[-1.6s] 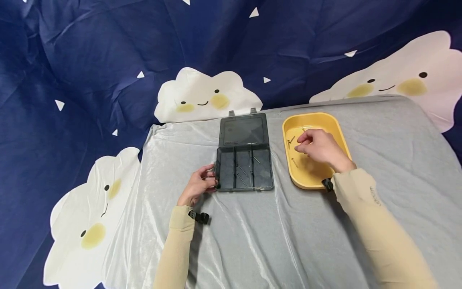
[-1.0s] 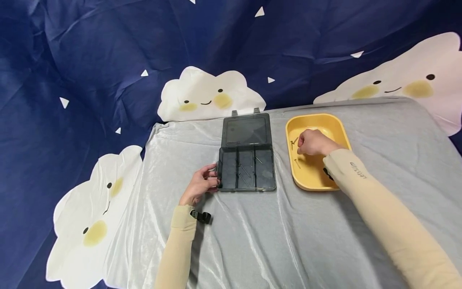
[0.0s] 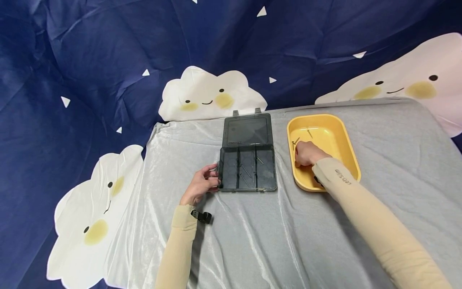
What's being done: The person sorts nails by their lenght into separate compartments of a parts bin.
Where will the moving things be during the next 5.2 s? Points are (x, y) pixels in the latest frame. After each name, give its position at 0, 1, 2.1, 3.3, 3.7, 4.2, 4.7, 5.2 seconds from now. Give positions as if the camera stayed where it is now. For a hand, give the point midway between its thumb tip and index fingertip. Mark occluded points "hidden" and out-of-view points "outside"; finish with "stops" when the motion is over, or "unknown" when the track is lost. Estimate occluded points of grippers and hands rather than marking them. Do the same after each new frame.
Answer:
thin metal nail: hidden hidden (304, 144) (269, 154) (266, 159) (271, 159) stops
right hand: (303, 160) (303, 160) (310, 140) (277, 156) (274, 161) (276, 150) (288, 136) (302, 128)

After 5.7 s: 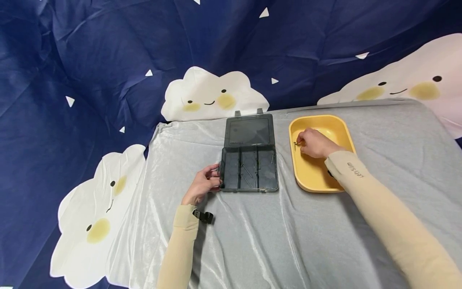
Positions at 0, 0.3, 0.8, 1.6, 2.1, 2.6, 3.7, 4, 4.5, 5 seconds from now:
brass-colored nail: (299, 143) hidden hidden hidden hidden (300, 153) (310, 141) (311, 139) (304, 131) (294, 136)
right hand: (305, 146) (304, 147) (306, 152) (304, 161) (305, 162) (307, 156) (315, 138) (316, 134) (306, 129) (297, 134)

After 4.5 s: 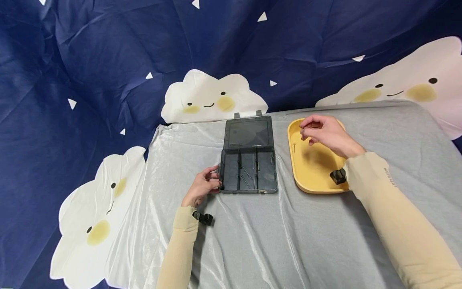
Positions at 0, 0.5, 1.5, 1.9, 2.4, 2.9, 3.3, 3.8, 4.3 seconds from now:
brass-colored nail: (302, 132) (292, 137) (271, 160) (263, 170) stops
right hand: (305, 130) (295, 135) (279, 158) (278, 159) (284, 149) (293, 139) (309, 125) (315, 137) (315, 136)

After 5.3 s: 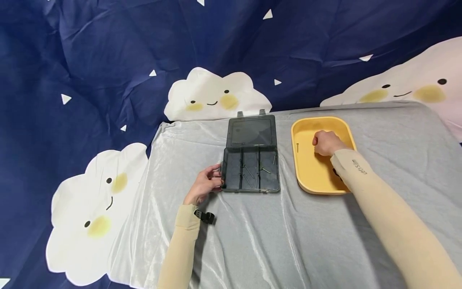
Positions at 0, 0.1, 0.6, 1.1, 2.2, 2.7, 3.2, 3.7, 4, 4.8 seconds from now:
brass-colored nail: hidden hidden hidden hidden (323, 146) (327, 140) (330, 134) (323, 134) (310, 142) (279, 163)
right hand: (321, 148) (322, 149) (320, 153) (320, 153) (328, 145) (331, 138) (334, 132) (327, 133) (313, 139) (287, 161)

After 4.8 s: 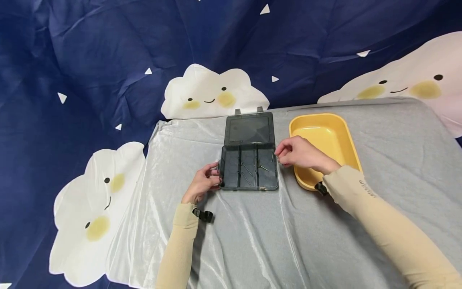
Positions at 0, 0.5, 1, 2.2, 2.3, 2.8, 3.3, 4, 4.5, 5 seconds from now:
brass-colored nail: (277, 160) (272, 166) (266, 168) stops
right hand: (285, 159) (279, 163) (280, 155) (306, 134) (306, 136) (302, 142) (301, 146) (305, 151) stops

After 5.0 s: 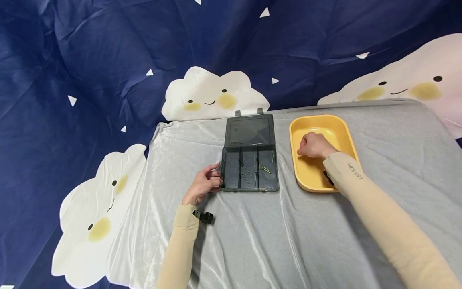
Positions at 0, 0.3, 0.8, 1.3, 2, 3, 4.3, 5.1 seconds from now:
dark metal nail: (300, 152) (304, 149) (312, 139) (307, 133) (303, 127) (275, 154) (268, 180) (268, 180)
left hand: (227, 173) (227, 173) (227, 173) (227, 173) (227, 174) (226, 173) (227, 173) (217, 139)
right hand: (306, 152) (309, 148) (317, 138) (313, 131) (306, 127) (279, 154) (305, 149) (290, 123)

